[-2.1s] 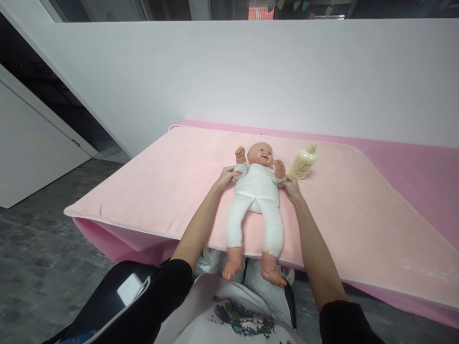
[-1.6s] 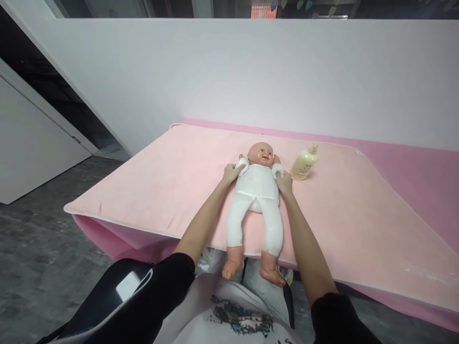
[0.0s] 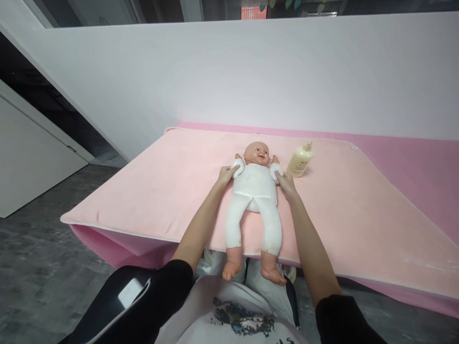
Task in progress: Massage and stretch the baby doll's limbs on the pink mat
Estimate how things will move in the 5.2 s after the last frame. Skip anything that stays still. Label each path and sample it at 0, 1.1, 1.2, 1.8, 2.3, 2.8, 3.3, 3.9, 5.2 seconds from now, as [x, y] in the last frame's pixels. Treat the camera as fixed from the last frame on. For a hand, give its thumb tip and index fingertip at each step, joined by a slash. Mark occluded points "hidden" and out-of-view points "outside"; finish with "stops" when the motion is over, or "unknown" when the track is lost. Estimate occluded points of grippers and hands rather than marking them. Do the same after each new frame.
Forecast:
left hand: [240, 166]/[236, 174] [241, 167]/[239, 172] [244, 171]/[240, 170] [228, 171]/[226, 162] [217, 163]/[214, 162] [194, 165]/[189, 161] [236, 274]/[233, 273] [248, 187]/[246, 174] [239, 193]/[235, 182]
right hand: [275, 173]/[274, 174] [274, 174]/[273, 174] [272, 177]/[271, 174] [284, 184]/[286, 173] [298, 177]/[299, 172] [316, 178]/[317, 181] [312, 179]/[315, 182] [261, 181]/[262, 170] [265, 186]/[265, 176]

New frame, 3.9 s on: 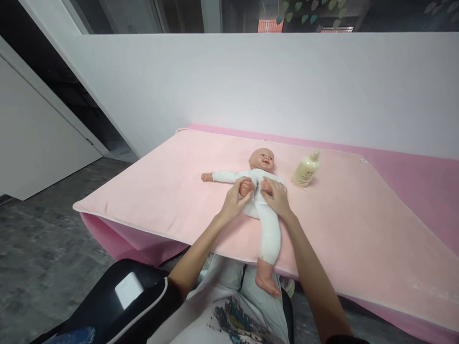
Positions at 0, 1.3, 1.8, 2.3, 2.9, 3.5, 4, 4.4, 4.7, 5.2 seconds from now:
left hand: [251, 193]/[250, 180] [242, 198]/[239, 187] [232, 223]/[228, 213] [220, 256]/[216, 251] [256, 212]/[257, 201] [252, 278]/[248, 272] [224, 199]/[235, 206] [210, 223]/[223, 236] [216, 229]/[225, 243] [226, 178]/[233, 190]
right hand: [265, 188]/[266, 177] [269, 193]/[269, 183] [290, 187]/[301, 184] [306, 188]/[309, 181] [270, 189]/[271, 178] [309, 190]/[324, 187] [270, 190]/[270, 179] [287, 183]/[295, 176] [304, 187]/[315, 182] [271, 189]/[273, 178]

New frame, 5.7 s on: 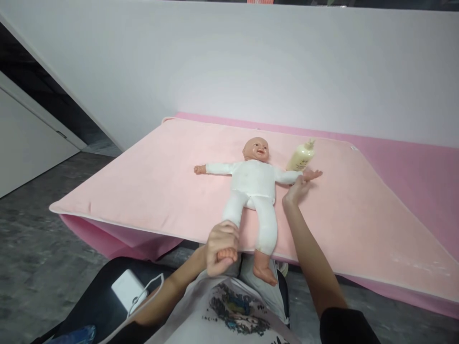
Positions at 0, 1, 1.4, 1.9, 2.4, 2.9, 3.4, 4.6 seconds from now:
left hand: [235, 264]/[235, 261] [235, 237]/[241, 242] [247, 178]/[248, 188] [250, 245]/[252, 246] [257, 208]/[257, 216] [252, 234]/[253, 235] [251, 232]/[254, 239] [248, 252]/[250, 252]

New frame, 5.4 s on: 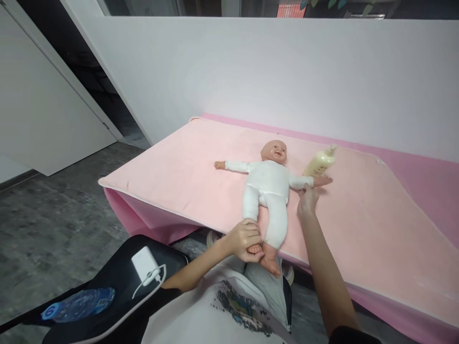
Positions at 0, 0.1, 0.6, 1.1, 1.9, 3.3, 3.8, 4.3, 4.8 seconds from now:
left hand: [262, 252]/[257, 248] [260, 253]/[257, 248] [253, 219]/[258, 215] [248, 254]/[253, 237] [247, 254]/[261, 243] [231, 244]/[235, 233] [235, 175]/[235, 173] unknown

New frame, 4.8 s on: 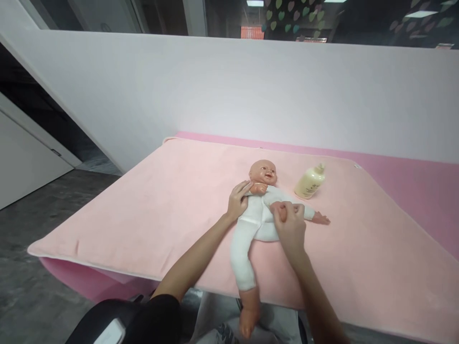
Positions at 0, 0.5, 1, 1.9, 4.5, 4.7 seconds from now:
left hand: [244, 197]/[253, 183] [253, 196]/[256, 186] [246, 190]/[240, 177] [238, 191]/[233, 176] [236, 191]/[236, 177] [241, 198]/[252, 188]
right hand: [280, 208]/[282, 210] [276, 213]/[281, 213] [300, 258]/[307, 258] [318, 270]/[325, 274] [298, 240]/[305, 245] [275, 208]/[278, 212]

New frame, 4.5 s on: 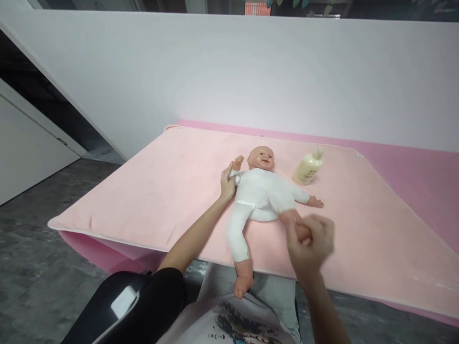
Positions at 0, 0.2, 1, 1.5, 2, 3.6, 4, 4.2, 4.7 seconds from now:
left hand: [234, 176]/[233, 162] [238, 182]/[249, 173] [239, 176]/[238, 163] unknown
right hand: [287, 215]/[293, 219] [269, 190]/[272, 194] [275, 214]/[279, 218] [285, 243]/[292, 245] [299, 281]/[304, 283] [286, 269]/[291, 267] [295, 258]/[299, 260] [286, 216]/[286, 219] [269, 206]/[268, 209]

